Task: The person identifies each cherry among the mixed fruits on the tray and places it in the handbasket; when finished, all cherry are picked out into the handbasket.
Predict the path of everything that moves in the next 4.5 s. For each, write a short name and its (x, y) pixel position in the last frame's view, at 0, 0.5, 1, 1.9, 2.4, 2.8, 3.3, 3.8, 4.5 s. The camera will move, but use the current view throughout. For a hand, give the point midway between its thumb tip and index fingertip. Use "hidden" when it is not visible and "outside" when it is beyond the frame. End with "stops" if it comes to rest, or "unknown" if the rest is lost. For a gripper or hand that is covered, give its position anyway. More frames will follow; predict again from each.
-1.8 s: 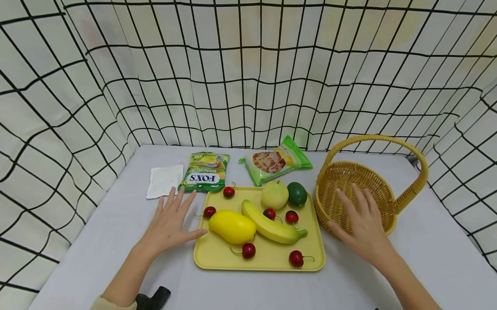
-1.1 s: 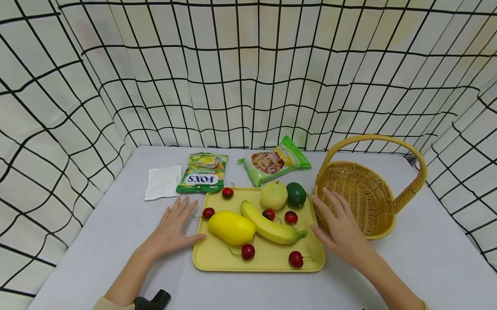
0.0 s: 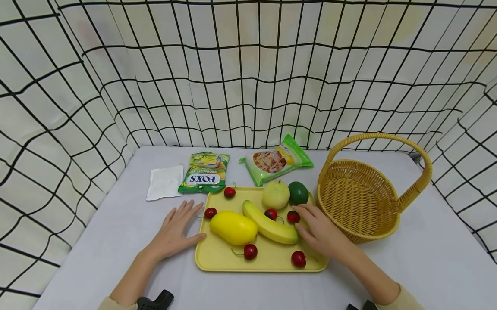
red cherry: (293, 217) (293, 217) (293, 218) (295, 219) (295, 218) (300, 216) (313, 208) (325, 201) (331, 197)
right hand: (284, 216) (283, 218) (284, 218) (284, 218) (283, 219) (288, 218) (303, 209) (315, 202) (319, 197)

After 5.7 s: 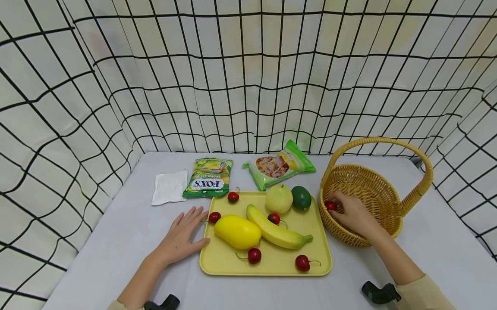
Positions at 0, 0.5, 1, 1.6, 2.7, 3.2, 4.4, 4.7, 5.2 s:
right hand: (319, 206) (318, 206) (318, 204) (316, 200) (291, 209) (280, 214) (266, 218) stops

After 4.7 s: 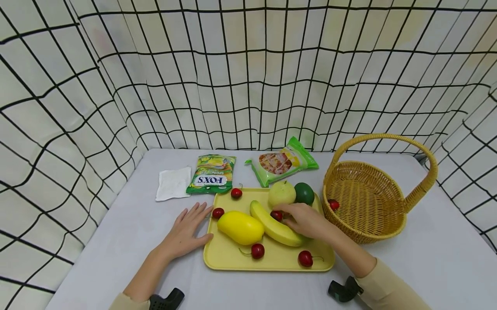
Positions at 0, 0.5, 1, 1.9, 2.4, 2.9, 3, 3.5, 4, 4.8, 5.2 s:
red cherry: (276, 215) (278, 217) (282, 219) (282, 219) (284, 219) (287, 217) (288, 216) (291, 215) (303, 211) (327, 202) (335, 196)
right hand: (268, 215) (269, 217) (271, 219) (272, 220) (273, 221) (275, 220) (276, 219) (281, 218) (294, 215) (316, 204) (324, 198)

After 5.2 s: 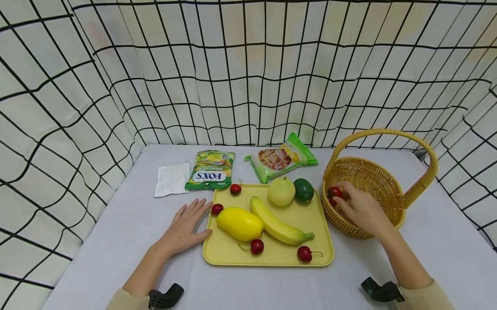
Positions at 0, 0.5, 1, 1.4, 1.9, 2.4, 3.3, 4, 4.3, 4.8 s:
right hand: (323, 194) (327, 191) (330, 193) (329, 195) (328, 195) (329, 194) (323, 192) (304, 202) (287, 214) (267, 231)

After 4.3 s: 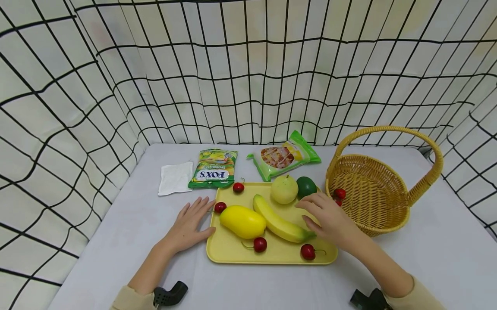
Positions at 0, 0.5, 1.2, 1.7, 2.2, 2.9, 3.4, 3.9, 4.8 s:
dark red cherry: (260, 245) (260, 245) (260, 245) (260, 246) (259, 249) (261, 251) (262, 250) (266, 246) (285, 228)
right hand: (290, 212) (270, 229) (257, 242) (252, 245) (249, 250) (250, 253) (251, 253) (256, 248) (274, 231)

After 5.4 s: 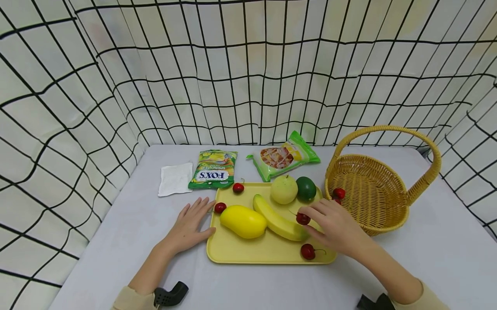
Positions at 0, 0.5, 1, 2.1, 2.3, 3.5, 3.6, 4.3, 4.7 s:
dark red cherry: (303, 218) (317, 214) (329, 204) (351, 192) (353, 192) (346, 194) stops
right hand: (292, 221) (306, 216) (318, 206) (341, 193) (342, 193) (338, 193) (338, 192) (341, 191) (335, 193)

